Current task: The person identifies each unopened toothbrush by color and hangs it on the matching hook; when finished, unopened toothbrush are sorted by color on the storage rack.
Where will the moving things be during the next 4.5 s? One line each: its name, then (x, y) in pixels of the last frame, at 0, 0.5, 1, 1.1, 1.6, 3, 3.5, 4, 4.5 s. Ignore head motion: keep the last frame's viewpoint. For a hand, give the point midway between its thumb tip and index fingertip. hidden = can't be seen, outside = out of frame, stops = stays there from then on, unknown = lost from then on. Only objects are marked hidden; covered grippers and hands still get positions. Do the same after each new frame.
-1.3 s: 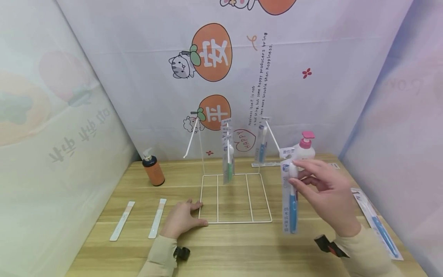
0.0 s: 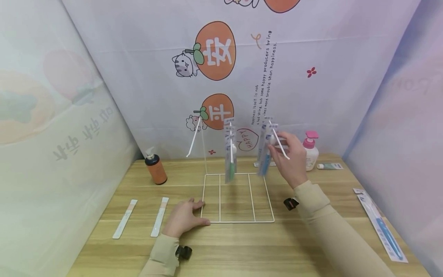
right hand: (277, 141) (277, 138) (277, 138) (277, 138) (299, 146) (367, 200) (369, 201) (371, 197) (372, 194)

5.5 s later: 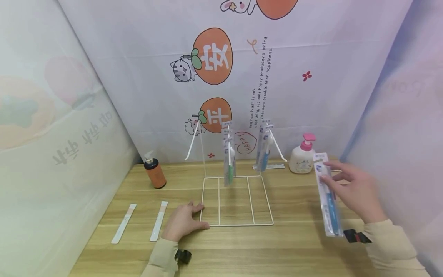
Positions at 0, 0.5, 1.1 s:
packaged blue toothbrush: (329, 195) (295, 193) hidden
right hand: (328, 172) (302, 178) unknown

